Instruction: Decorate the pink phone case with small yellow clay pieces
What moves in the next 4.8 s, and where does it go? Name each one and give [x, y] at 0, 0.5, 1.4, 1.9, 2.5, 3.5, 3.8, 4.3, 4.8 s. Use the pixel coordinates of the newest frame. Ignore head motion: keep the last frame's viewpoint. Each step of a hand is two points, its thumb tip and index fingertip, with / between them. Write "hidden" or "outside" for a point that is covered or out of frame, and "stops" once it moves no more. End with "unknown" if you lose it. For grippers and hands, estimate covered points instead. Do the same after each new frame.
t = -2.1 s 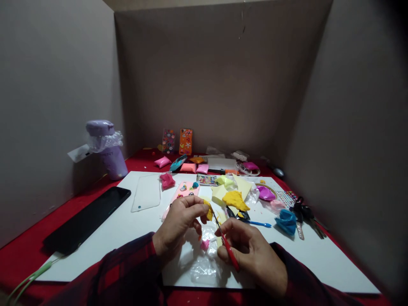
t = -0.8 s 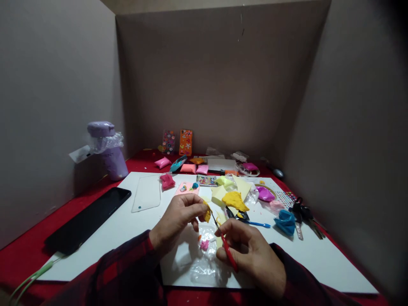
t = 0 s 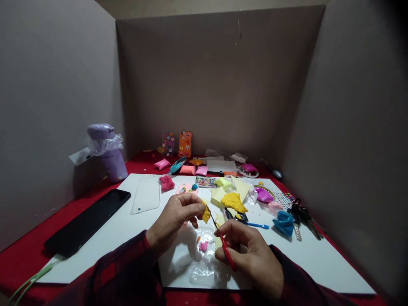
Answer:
red-handled scissors: [222, 241] [223, 244] [222, 244] [222, 243] [222, 242] [222, 244] [222, 244] [223, 240] [232, 227]
small yellow clay piece: [205, 213] [205, 216] [204, 217] [205, 218] [204, 220] [204, 225] [204, 227] [204, 229] [216, 230]
left hand: [207, 208]/[205, 212] [207, 209]/[206, 213] [206, 209]/[206, 212] [206, 213]/[206, 214] [206, 214]/[204, 215] [208, 217]/[206, 218] [207, 220]/[206, 220] [208, 221]/[207, 222] [217, 225]/[215, 228]
right hand: [217, 253]/[219, 242] [216, 256]/[219, 244] [216, 255]/[220, 245] [216, 257]/[219, 244] [214, 255]/[219, 244] [215, 257]/[219, 245] [216, 258]/[219, 247] [217, 250]/[220, 243] [222, 233]/[226, 222]

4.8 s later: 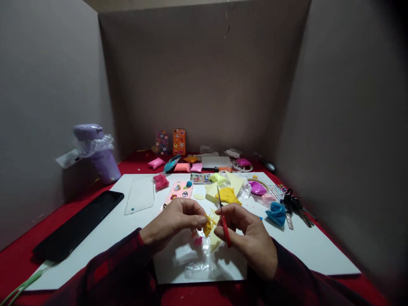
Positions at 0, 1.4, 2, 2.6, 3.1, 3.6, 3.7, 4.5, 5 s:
red-handled scissors: [224, 221] [236, 208] [235, 208] [236, 208] [233, 210] [235, 209] [233, 211] [220, 226] [215, 233]
small yellow clay piece: [208, 225] [218, 220] [217, 220] [220, 216] [213, 217] [214, 214] [213, 214] [201, 203] [198, 201]
left hand: [208, 220]/[208, 223] [219, 226]/[215, 231] [216, 222]/[213, 228] [218, 214]/[216, 220] [217, 220]/[212, 223] [222, 224]/[217, 220] [220, 218]/[216, 221] [206, 204]/[205, 210] [202, 202]/[204, 206]
right hand: [214, 227]/[218, 217] [224, 212]/[229, 203] [223, 213]/[228, 204] [225, 212]/[230, 203] [222, 214]/[227, 205] [224, 213]/[229, 204] [222, 216]/[227, 206] [211, 231]/[215, 219] [206, 244]/[212, 230]

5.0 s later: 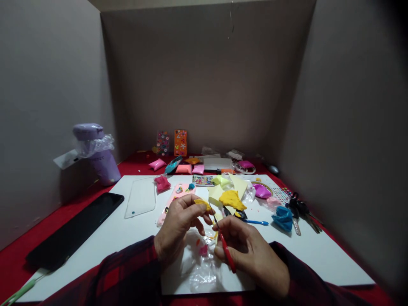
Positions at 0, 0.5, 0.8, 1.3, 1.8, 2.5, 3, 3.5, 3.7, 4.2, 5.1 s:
left hand: [208, 207]/[210, 211] [209, 208]/[209, 212] [208, 208]/[208, 212] [208, 209]/[207, 213] [208, 208]/[207, 212] [208, 211]/[208, 214] [208, 214]/[209, 217] [209, 215]/[210, 217] [209, 215]/[210, 218] [210, 213]/[209, 218] [207, 209]/[206, 213]
right hand: [213, 252]/[218, 237] [214, 248]/[218, 237] [214, 249]/[219, 237] [216, 250]/[219, 237] [218, 249]/[220, 237] [216, 250]/[220, 237] [216, 251]/[221, 237] [216, 251]/[221, 237] [215, 249]/[222, 237] [216, 244]/[221, 233] [216, 251]/[220, 240]

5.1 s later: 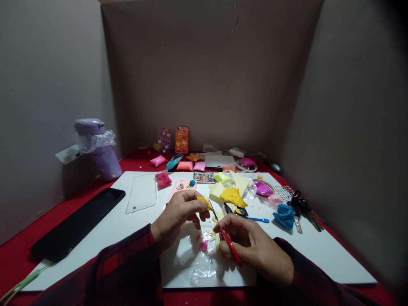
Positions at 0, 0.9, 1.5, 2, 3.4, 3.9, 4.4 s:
red-handled scissors: [224, 235] [225, 234] [225, 234] [225, 234] [237, 217] stops
small yellow clay piece: [204, 202] [204, 202] [204, 202] [204, 202] [218, 219] [222, 221] [222, 217]
left hand: [208, 206]/[207, 209] [208, 205]/[207, 209] [207, 206]/[206, 209] [207, 206]/[206, 209] [224, 222]/[218, 230] [223, 218]/[221, 225] [225, 223]/[221, 229]
right hand: [216, 246]/[221, 236] [216, 245]/[222, 236] [215, 246]/[222, 235] [216, 246]/[223, 234] [226, 222]/[230, 212] [226, 223]/[230, 211] [227, 219]/[232, 210]

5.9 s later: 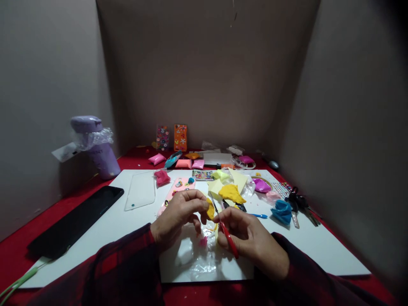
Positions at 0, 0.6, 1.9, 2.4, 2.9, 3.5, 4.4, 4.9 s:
red-handled scissors: [224, 228] [223, 231] [223, 229] [223, 230] [223, 229] [231, 212] [234, 207] [232, 210]
small yellow clay piece: [210, 209] [209, 211] [208, 211] [209, 210] [208, 206] [208, 203] stops
left hand: [211, 206]/[209, 208] [209, 207]/[209, 209] [207, 208]/[207, 210] [208, 206]/[208, 208] [206, 202]/[206, 205] [207, 199]/[206, 203] stops
right hand: [214, 241]/[220, 227] [214, 243]/[219, 230] [214, 241]/[220, 228] [214, 240]/[219, 229] [214, 240]/[218, 229] [222, 218]/[226, 209] [239, 213]/[232, 200] [247, 215]/[236, 209]

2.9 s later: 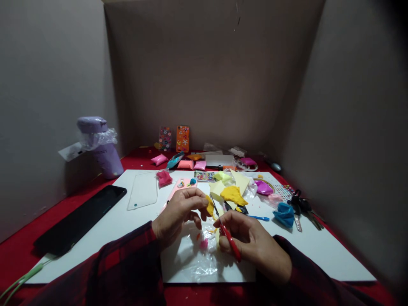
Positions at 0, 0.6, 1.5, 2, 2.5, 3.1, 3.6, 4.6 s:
red-handled scissors: [224, 229] [232, 213] [236, 209] [234, 211] [236, 218] [225, 215] stops
small yellow clay piece: [210, 207] [210, 204] [210, 203] [208, 202] [208, 203] [216, 211] [221, 215] [220, 220]
left hand: [208, 203]/[207, 206] [209, 200]/[208, 204] [209, 198]/[207, 203] [209, 198]/[207, 202] [208, 199]/[206, 204] [216, 207]/[214, 213] [222, 213]/[221, 220] [179, 193]/[178, 197]
right hand: [215, 241]/[220, 230] [224, 219]/[228, 211] [241, 214]/[234, 202] [249, 217]/[237, 211] [248, 220]/[239, 218] [234, 214]/[227, 212] [223, 222]/[227, 228] [223, 225]/[228, 233]

